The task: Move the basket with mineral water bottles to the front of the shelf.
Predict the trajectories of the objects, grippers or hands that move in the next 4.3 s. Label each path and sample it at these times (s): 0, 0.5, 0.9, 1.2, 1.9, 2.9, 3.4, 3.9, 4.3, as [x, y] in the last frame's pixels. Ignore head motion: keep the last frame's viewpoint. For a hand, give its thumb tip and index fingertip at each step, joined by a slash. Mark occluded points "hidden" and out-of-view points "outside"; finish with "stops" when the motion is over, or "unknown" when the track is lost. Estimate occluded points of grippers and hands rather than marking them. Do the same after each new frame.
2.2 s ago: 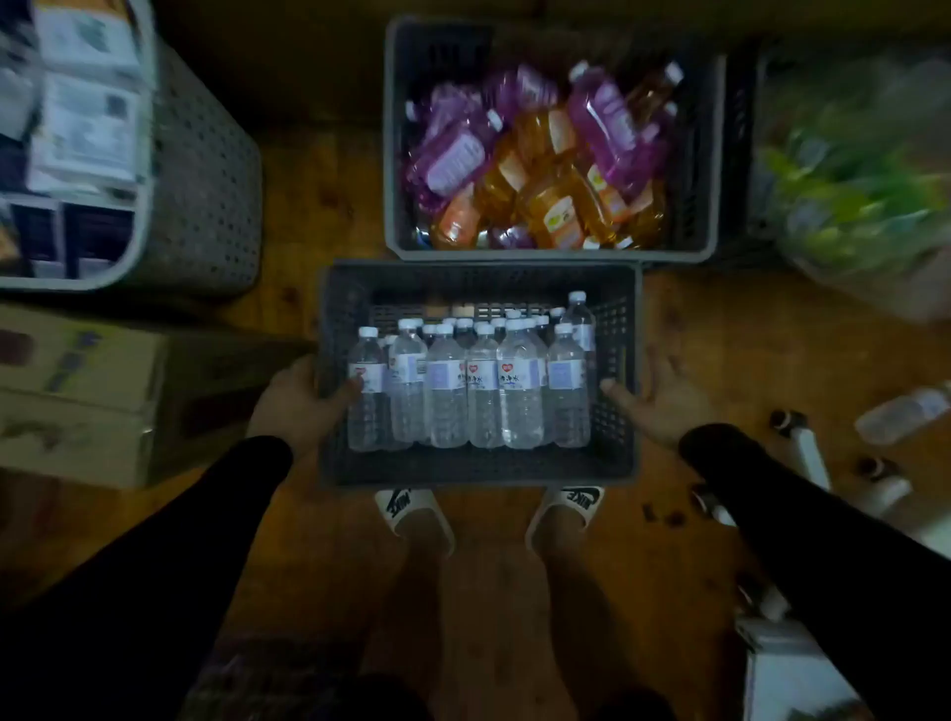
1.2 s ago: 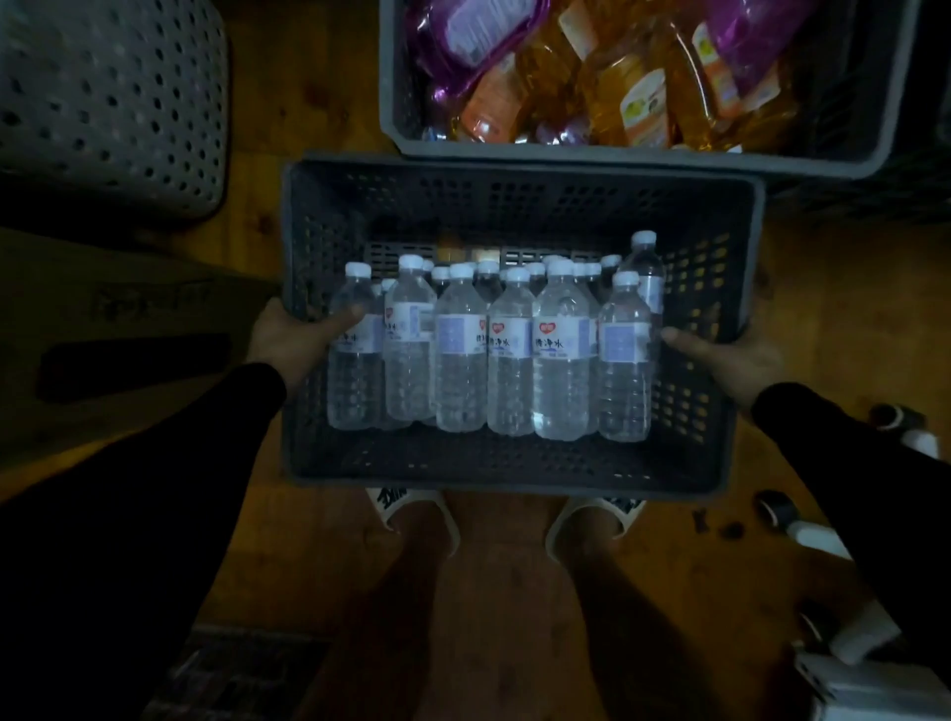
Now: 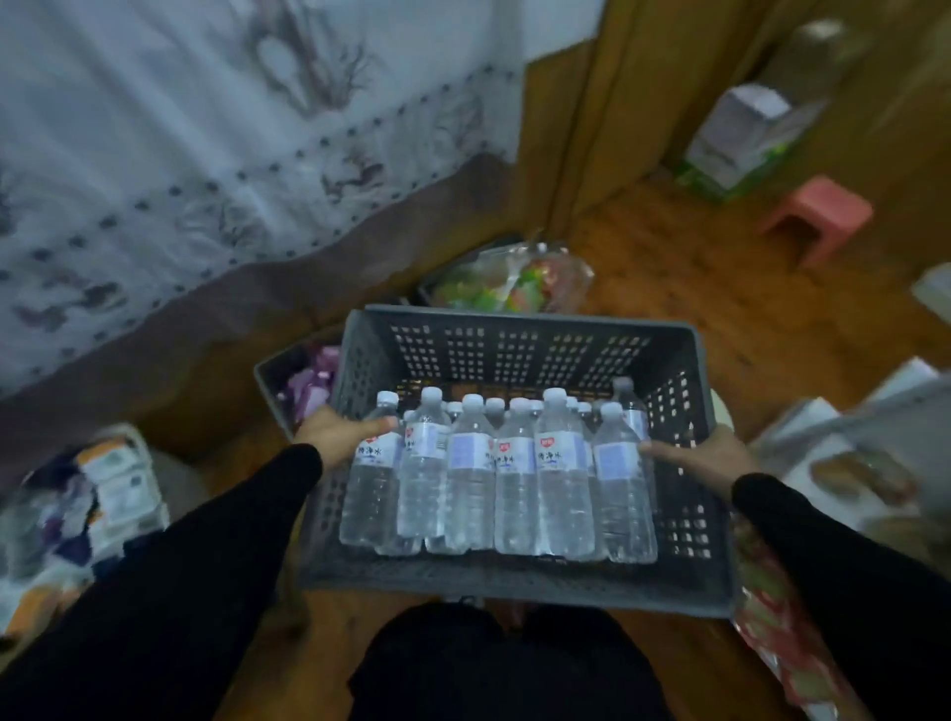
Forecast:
dark gray plastic basket: [517, 458] [736, 632] outside outside outside hidden hidden hidden hidden
left hand: [404, 422]/[374, 414] [674, 494]/[620, 465] outside/[912, 670] outside outside unknown
right hand: [638, 447]/[663, 446] outside outside outside unknown

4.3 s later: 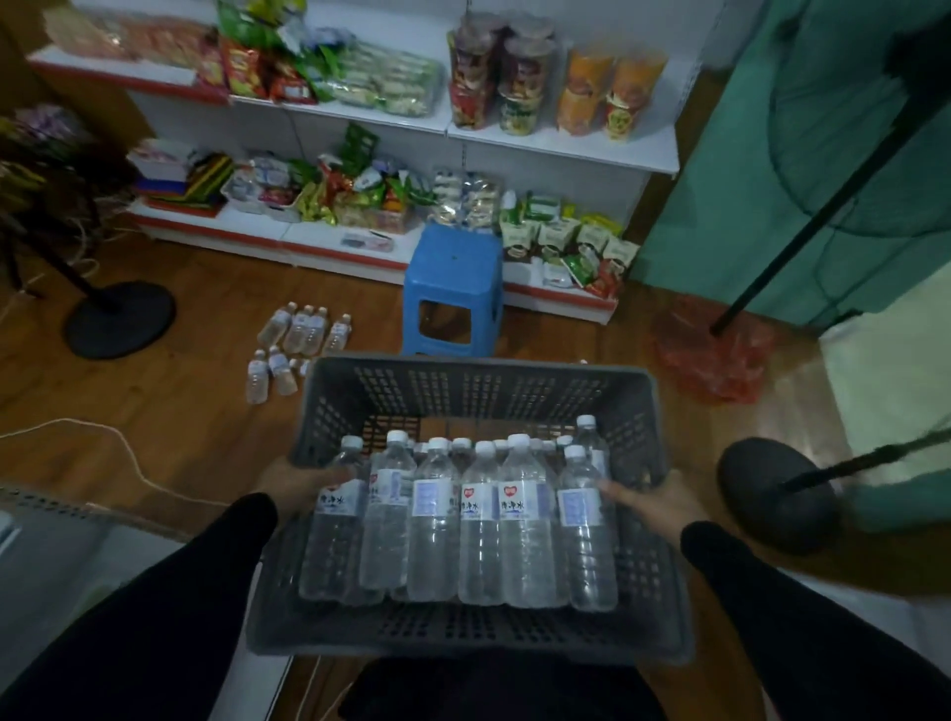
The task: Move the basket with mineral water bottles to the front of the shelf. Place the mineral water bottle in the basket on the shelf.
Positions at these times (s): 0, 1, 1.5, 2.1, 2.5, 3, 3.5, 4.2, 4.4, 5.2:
dark gray plastic basket: [475, 508] [430, 242] [440, 212] [460, 184] [465, 198] stops
clear water bottle with heart label: [526, 522] [526, 522] [526, 522] [526, 522] [526, 522] [526, 522] [526, 522] [482, 200] [476, 149] outside
left hand: [358, 473]/[333, 484] [354, 202]/[340, 212] [375, 161]/[359, 172] [399, 153]/[389, 164] [405, 168]/[397, 175] [404, 166]/[391, 167] [426, 144]/[424, 149] [480, 183]/[473, 195] [479, 130]/[482, 132] outside
right hand: [601, 483]/[630, 479] [497, 204]/[512, 215] [504, 184]/[516, 193] [505, 139]/[519, 150] [513, 166]/[530, 168] [513, 165]/[539, 184] [480, 158]/[503, 185] [476, 197]/[488, 204] [471, 149]/[480, 152] outside

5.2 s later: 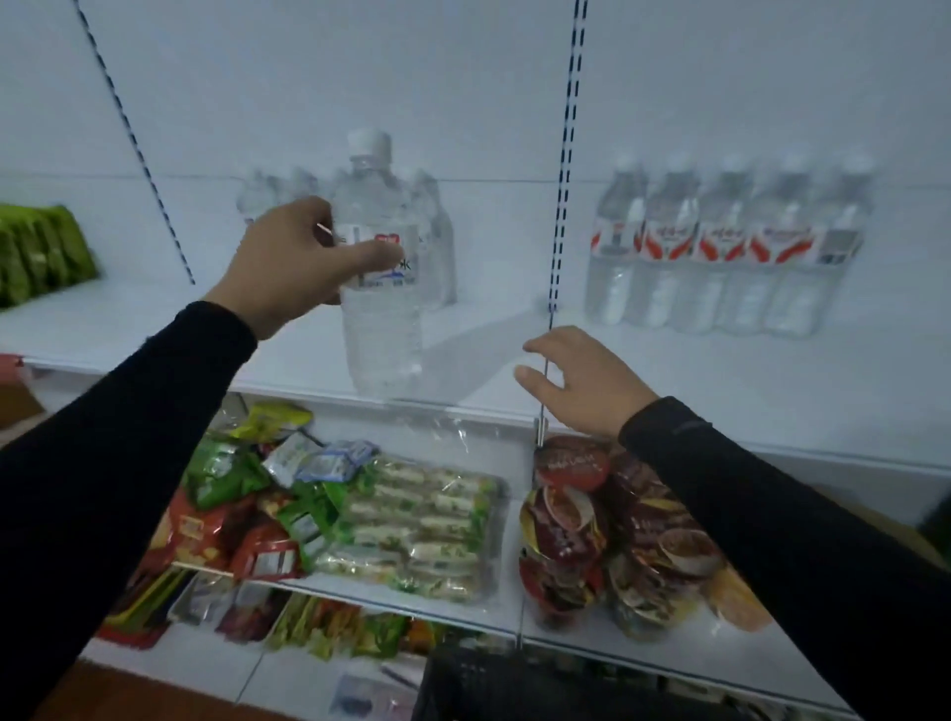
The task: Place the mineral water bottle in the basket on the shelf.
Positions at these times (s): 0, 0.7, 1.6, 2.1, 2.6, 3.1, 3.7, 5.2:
clear water bottle with heart label: [379, 265] [305, 275] [235, 249] [247, 244] [237, 240] stops
clear water bottle with heart label: outside outside outside outside outside outside outside [254, 295]
left hand: [402, 249]/[372, 240] [325, 274]/[281, 266] [251, 282]/[217, 263] [263, 277]/[225, 255] [259, 290]/[226, 275] [407, 527]/[394, 496] outside [284, 276]/[241, 268]
right hand: [519, 370]/[524, 349] [479, 386]/[495, 356] [445, 364]/[480, 340] [437, 361]/[480, 338] [446, 360]/[479, 343] [539, 580]/[542, 538] outside [460, 369]/[484, 345]

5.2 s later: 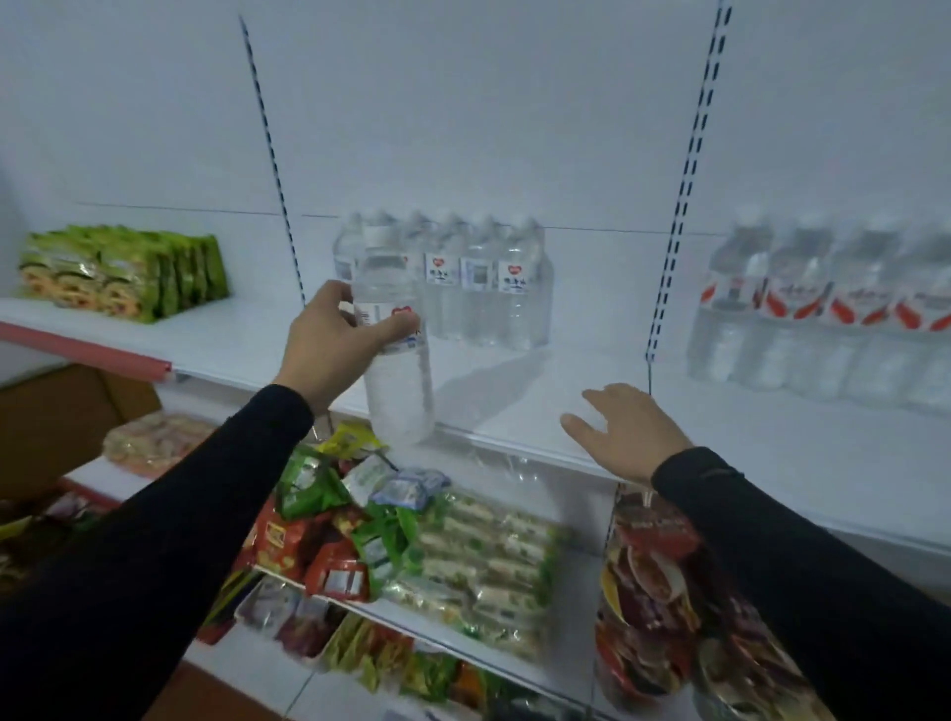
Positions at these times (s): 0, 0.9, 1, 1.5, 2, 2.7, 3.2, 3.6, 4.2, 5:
clear water bottle with heart label: [394, 330] [358, 288] [365, 283] [389, 275] stops
clear water bottle with heart label: outside outside outside outside outside outside outside outside [513, 547] [416, 294]
left hand: [418, 314]/[378, 304] [382, 347]/[351, 322] [387, 342]/[352, 318] [408, 324]/[375, 311] [401, 329]/[373, 321] outside outside outside [530, 533]/[512, 455] [434, 271]/[398, 242]
right hand: [563, 415]/[584, 391] [552, 421]/[578, 393] [550, 416]/[577, 393] [554, 420]/[578, 390] [550, 418]/[580, 393] outside outside outside [603, 526]/[598, 478] [568, 429]/[582, 399]

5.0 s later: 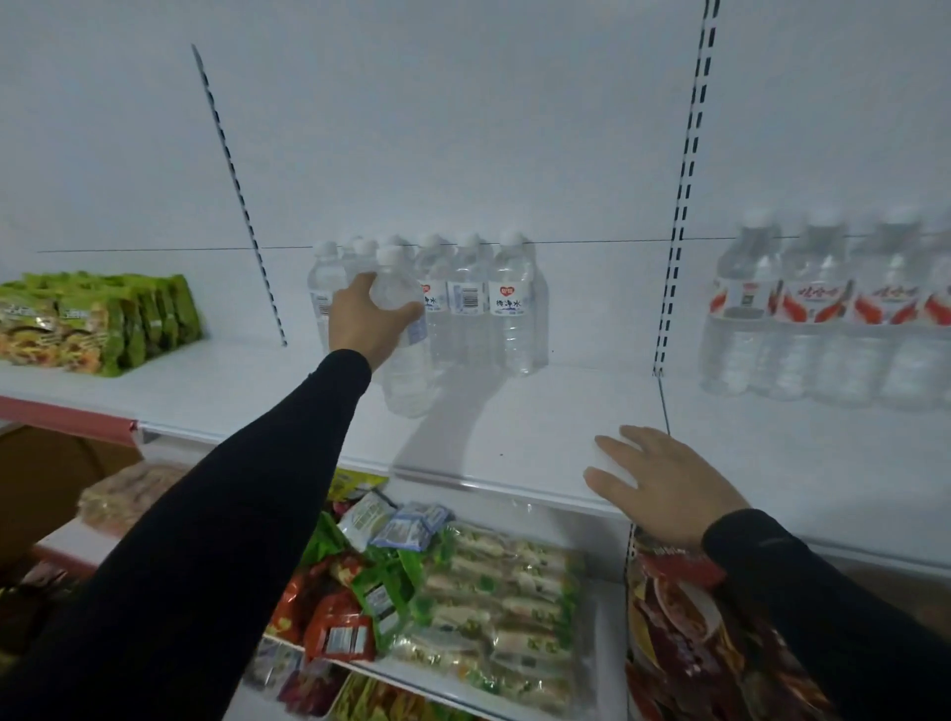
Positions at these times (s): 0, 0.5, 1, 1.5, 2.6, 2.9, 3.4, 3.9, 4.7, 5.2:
clear water bottle with heart label: [403, 330] [398, 328] [410, 314] [414, 311] hidden hidden hidden [411, 307] stops
clear water bottle with heart label: outside outside outside outside outside outside outside [573, 685] [440, 332] [438, 328]
left hand: [421, 302]/[379, 273] [418, 375]/[376, 344] [428, 356]/[391, 335] [431, 353]/[398, 344] outside outside outside [615, 718]/[580, 633] [467, 307]/[406, 286] [463, 372]/[422, 350]
right hand: [586, 471]/[596, 430] [588, 470]/[595, 433] [600, 465]/[595, 426] [583, 464]/[591, 427] outside outside outside outside/[604, 688] [605, 470]/[611, 432] [606, 468]/[611, 433]

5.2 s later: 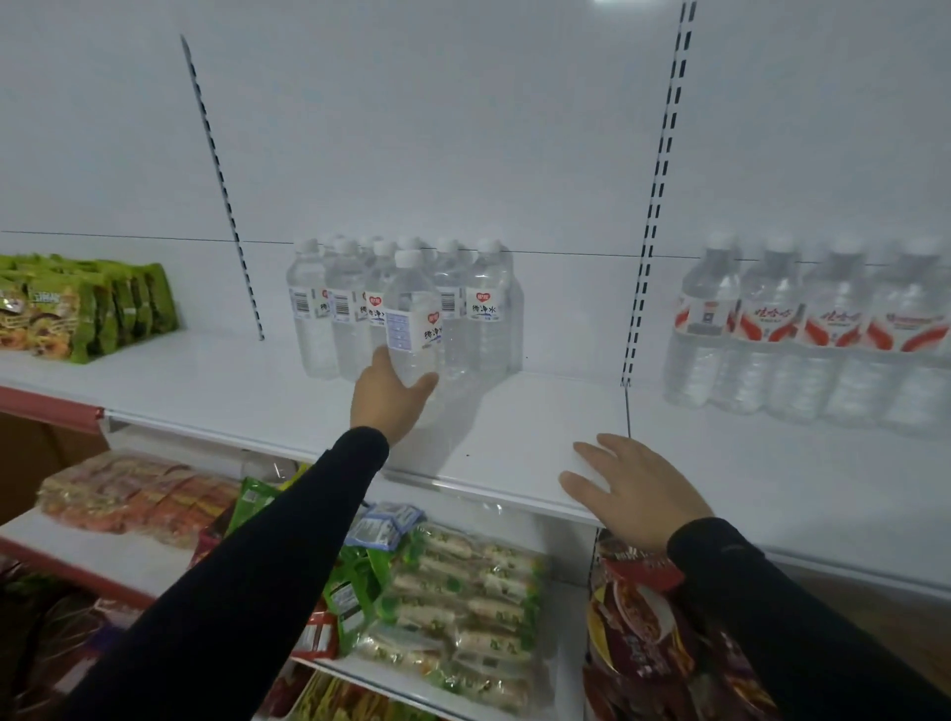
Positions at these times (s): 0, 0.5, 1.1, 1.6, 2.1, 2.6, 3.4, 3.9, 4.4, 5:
clear water bottle with heart label: [413, 330] [429, 319] [432, 316] [439, 329] stops
clear water bottle with heart label: outside outside outside outside outside outside outside [523, 566] [442, 351] [461, 331]
left hand: [435, 374]/[396, 350] [446, 371]/[405, 352] [448, 369]/[412, 365] [442, 589]/[427, 562] outside outside outside [526, 511]/[512, 467] [472, 317]/[424, 306] [479, 388]/[442, 345]
right hand: [565, 472]/[575, 439] [566, 470]/[574, 436] [563, 470]/[575, 438] [587, 625]/[580, 574] outside outside outside [544, 591]/[529, 509] [567, 488]/[576, 447] [578, 489]/[571, 443]

